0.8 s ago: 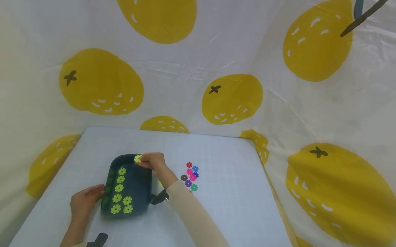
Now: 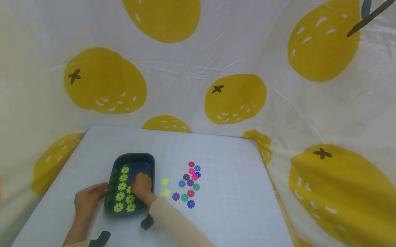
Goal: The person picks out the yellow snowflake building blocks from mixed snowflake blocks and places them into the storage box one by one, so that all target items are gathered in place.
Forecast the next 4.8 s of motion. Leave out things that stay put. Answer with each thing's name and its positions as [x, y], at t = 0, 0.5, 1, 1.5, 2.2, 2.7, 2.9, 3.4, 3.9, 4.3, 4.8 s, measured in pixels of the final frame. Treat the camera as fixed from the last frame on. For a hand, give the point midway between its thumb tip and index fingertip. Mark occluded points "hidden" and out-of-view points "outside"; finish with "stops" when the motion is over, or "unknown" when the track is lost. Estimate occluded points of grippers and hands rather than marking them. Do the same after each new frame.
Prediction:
yellow snowflake block: [165, 182] [165, 182] [165, 182] [166, 179] [178, 164] [170, 158] [160, 157] [139, 166] [133, 181] stops
right hand: [132, 187] [159, 164] [163, 180] [164, 180] [180, 164] [169, 157] [159, 157] [138, 165] [131, 182] [132, 178] [163, 180]

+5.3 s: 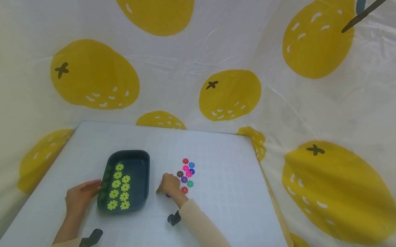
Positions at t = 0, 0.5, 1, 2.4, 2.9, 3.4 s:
yellow snowflake block: [160, 191] [161, 189] [171, 168] [131, 154] [126, 169] [126, 172]
right hand: [157, 190] [158, 186] [173, 168] [132, 152] [124, 170] [127, 171]

